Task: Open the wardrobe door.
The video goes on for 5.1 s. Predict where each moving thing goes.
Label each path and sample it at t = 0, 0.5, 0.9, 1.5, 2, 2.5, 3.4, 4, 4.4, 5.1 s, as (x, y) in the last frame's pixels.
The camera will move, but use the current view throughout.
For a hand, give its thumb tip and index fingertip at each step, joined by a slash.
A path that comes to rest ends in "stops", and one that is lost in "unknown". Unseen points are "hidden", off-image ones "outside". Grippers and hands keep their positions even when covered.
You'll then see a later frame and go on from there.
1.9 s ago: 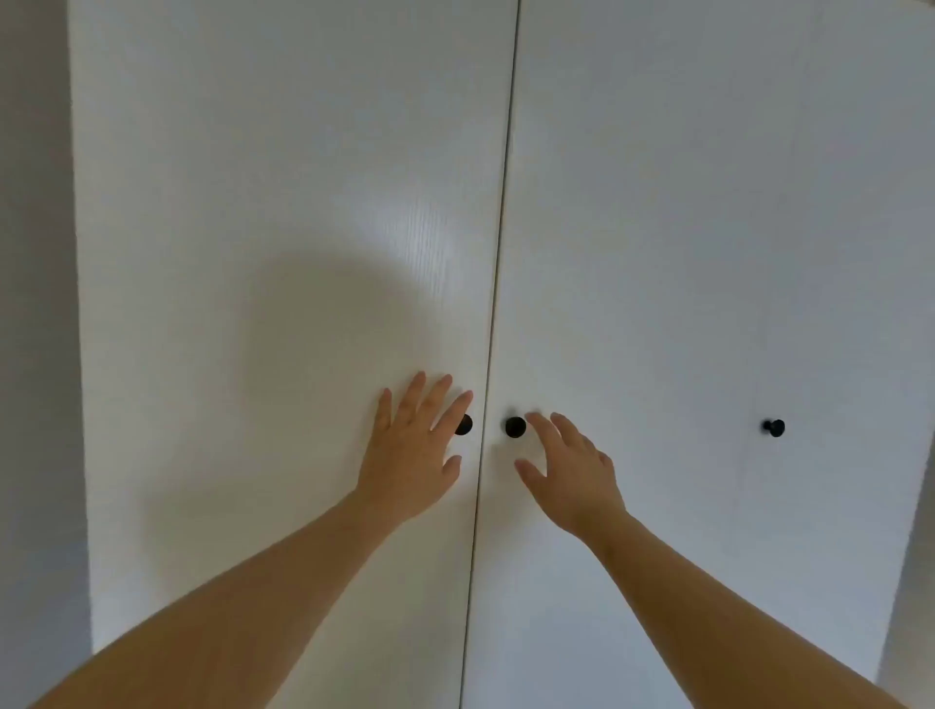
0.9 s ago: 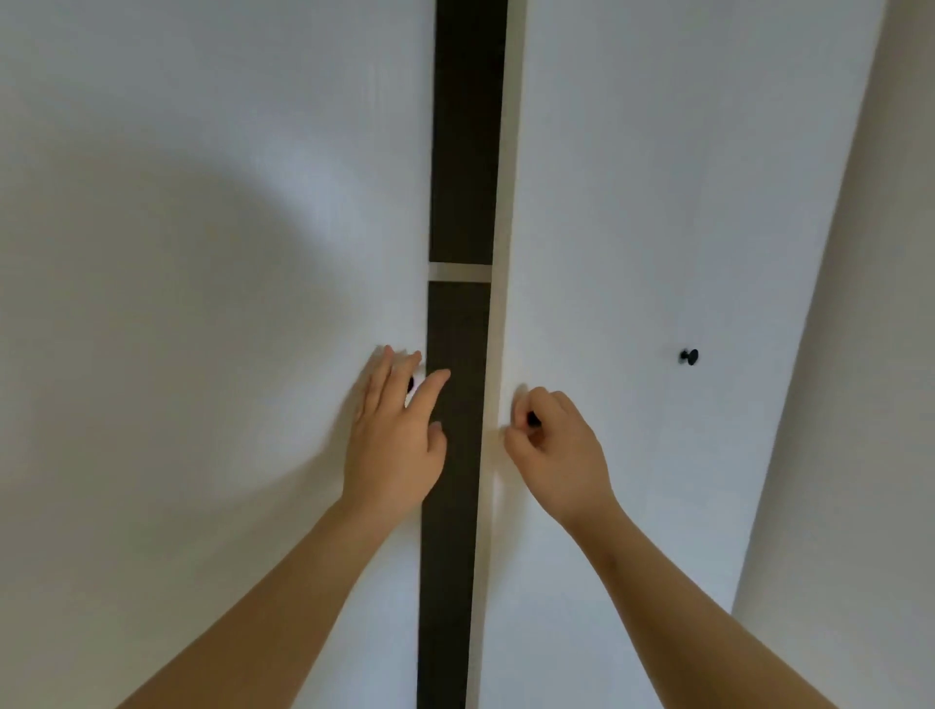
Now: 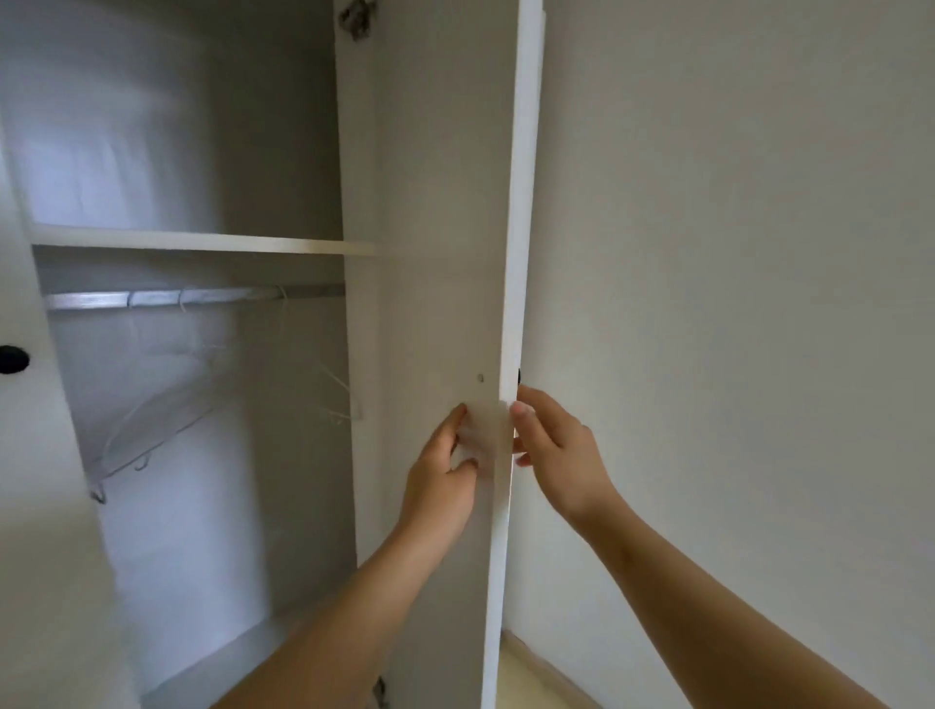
white wardrobe door with black knob: (443, 351) (501, 340) (504, 345) (344, 298) stops
white wardrobe door with black knob: (37, 482) (37, 482) (37, 482) (37, 482) (37, 482) outside hidden hidden hidden hidden
left hand: (469, 455)/(465, 397) (573, 447)/(546, 385) (559, 441)/(540, 392) (248, 381)/(255, 367) outside (3, 381)/(23, 350) unknown
right hand: (511, 399)/(489, 395) (606, 382)/(600, 385) (606, 385)/(599, 381) (349, 380)/(350, 358) (103, 377)/(107, 364) (98, 414)/(109, 400) outside unknown

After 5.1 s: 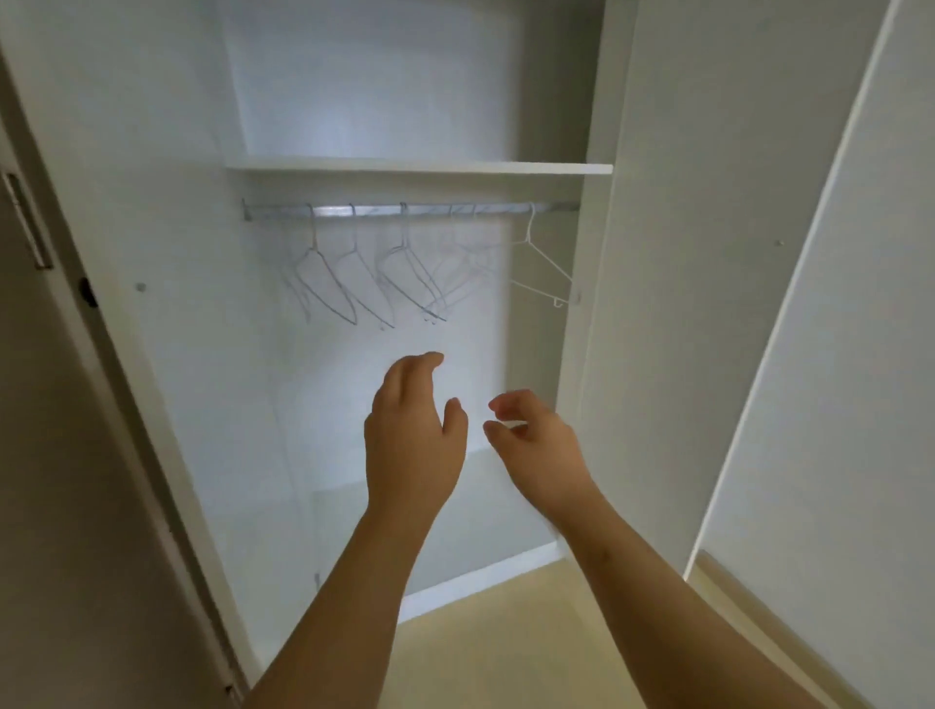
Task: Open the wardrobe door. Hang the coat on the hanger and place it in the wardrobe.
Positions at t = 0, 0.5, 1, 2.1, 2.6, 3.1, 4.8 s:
left hand: (451, 394)/(437, 352) outside unknown
right hand: (488, 414)/(485, 394) outside unknown

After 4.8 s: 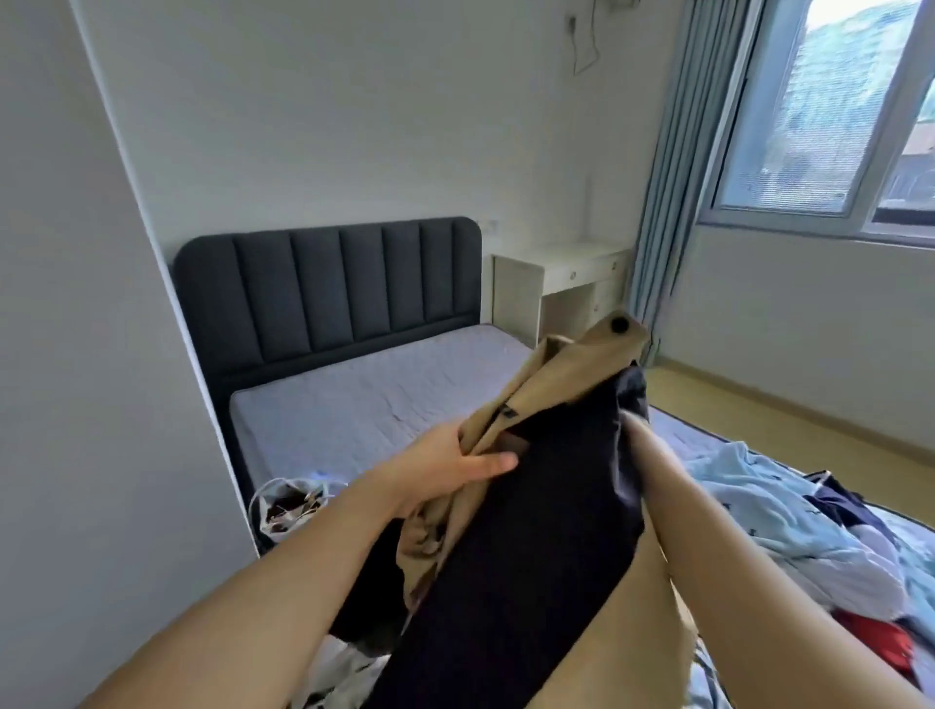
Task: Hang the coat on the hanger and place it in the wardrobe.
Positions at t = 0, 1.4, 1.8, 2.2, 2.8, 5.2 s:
tan and black hooded coat: (541, 541) (458, 695) outside outside hidden hidden
left hand: (520, 459)/(523, 446) (369, 567)/(390, 544) (346, 670)/(337, 701) outside unknown
right hand: (606, 414)/(588, 416) (479, 564)/(464, 597) outside/(433, 687) outside unknown

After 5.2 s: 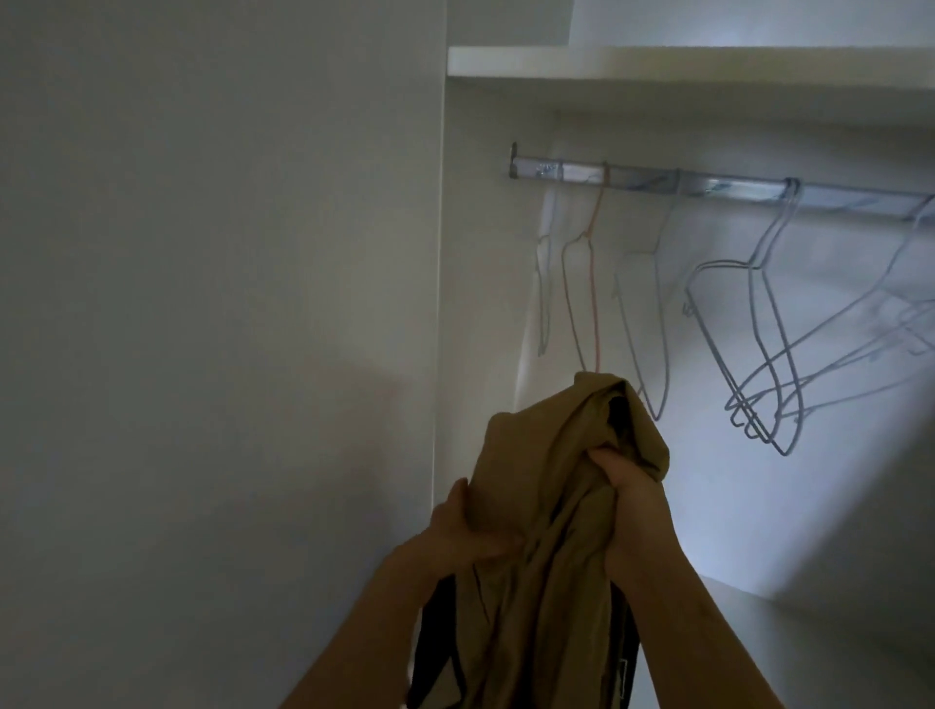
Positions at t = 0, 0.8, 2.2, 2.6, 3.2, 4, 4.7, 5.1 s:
tan and black hooded coat: (541, 541) (474, 464) (474, 428) (514, 515) outside outside outside outside
white wire hanger: (545, 285) (545, 285) (560, 276) (644, 407) outside outside outside outside
left hand: (531, 547)/(473, 484) (373, 309)/(427, 313) (377, 277)/(410, 279) unknown
right hand: (574, 452)/(561, 444) (517, 445)/(518, 426) (555, 323)/(552, 328) (592, 488)/(639, 532) outside outside outside outside

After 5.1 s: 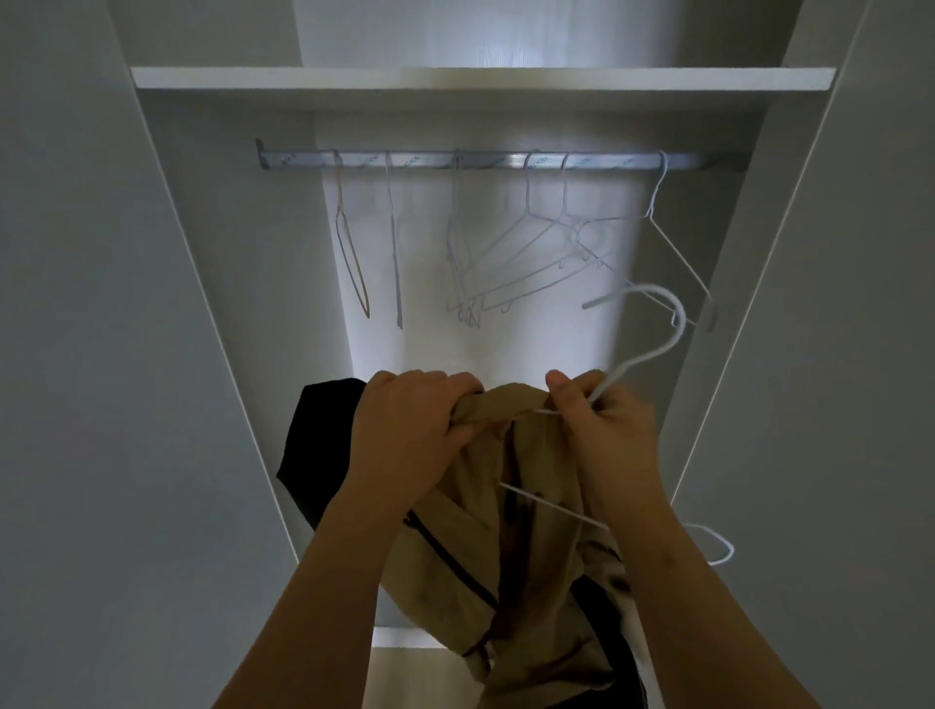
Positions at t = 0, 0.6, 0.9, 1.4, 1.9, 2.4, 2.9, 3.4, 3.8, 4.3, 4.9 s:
tan and black hooded coat: (482, 541) (431, 515) (419, 509) (415, 521) (449, 525) (489, 507) (487, 526) (533, 550) (521, 534) (474, 535) (364, 448)
white wire hanger: (570, 453) (566, 356) (531, 356) (443, 410) (489, 400) (516, 367) (510, 403) (531, 438) (545, 411) (467, 412) (312, 312)
left hand: (492, 412)/(470, 412) (470, 315)/(450, 303) (427, 314)/(417, 306) (355, 362)/(330, 361) (424, 357)/(406, 366) (433, 351)/(428, 336) (421, 354)/(421, 360) (474, 440)/(470, 459) (505, 399)/(472, 415) (439, 384)/(412, 398) (247, 351)/(249, 332)
right hand: (547, 371)/(551, 407) (536, 496)/(540, 476) (531, 483)/(519, 494) (555, 410)/(561, 423) (558, 361)/(555, 380) (569, 344)/(552, 355) (568, 365)/(557, 387) (586, 381)/(584, 391) (587, 375)/(592, 406) (508, 397)/(539, 444) (348, 355)/(340, 373)

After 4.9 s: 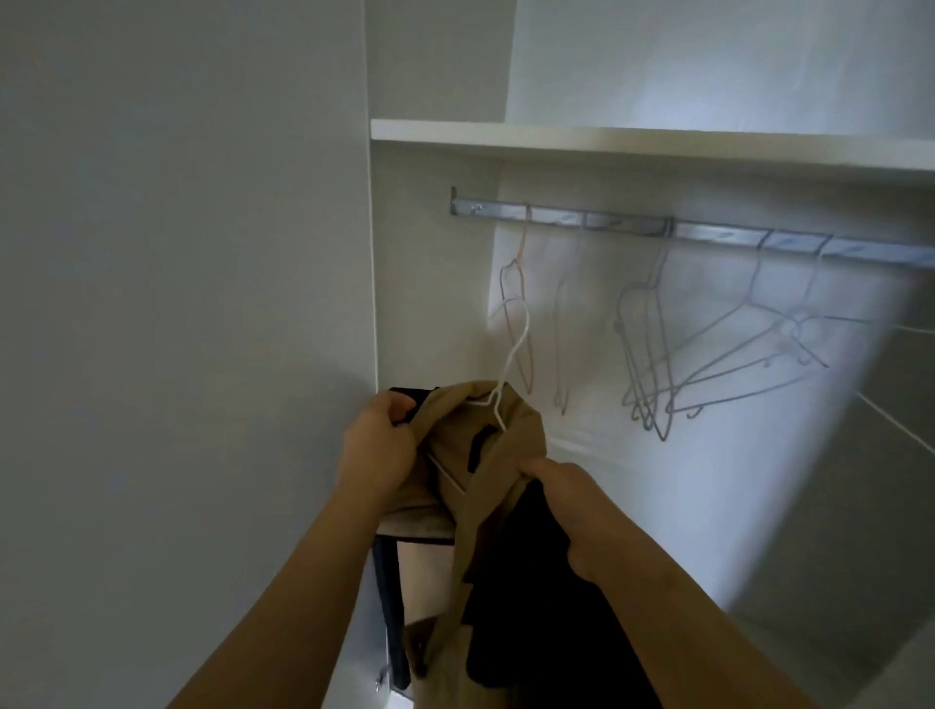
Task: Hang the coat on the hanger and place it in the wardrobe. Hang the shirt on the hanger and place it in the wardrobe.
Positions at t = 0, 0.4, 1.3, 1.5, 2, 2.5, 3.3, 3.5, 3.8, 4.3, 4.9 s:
tan and black hooded coat: (497, 556) (451, 425) (465, 363) (462, 370) (444, 404) (444, 404) hidden hidden hidden hidden hidden
white wire hanger: (494, 409) (452, 281) (459, 226) (460, 229) (453, 230) hidden hidden hidden hidden hidden hidden
left hand: (405, 422)/(411, 398) (404, 327)/(403, 322) (417, 286)/(424, 270) (417, 294)/(422, 275) (428, 327)/(435, 318) (548, 476)/(553, 478) unknown
right hand: (516, 460)/(502, 479) (456, 336)/(443, 343) (451, 281)/(447, 293) (458, 295)/(445, 296) (463, 320)/(456, 324) (586, 515)/(563, 515) unknown

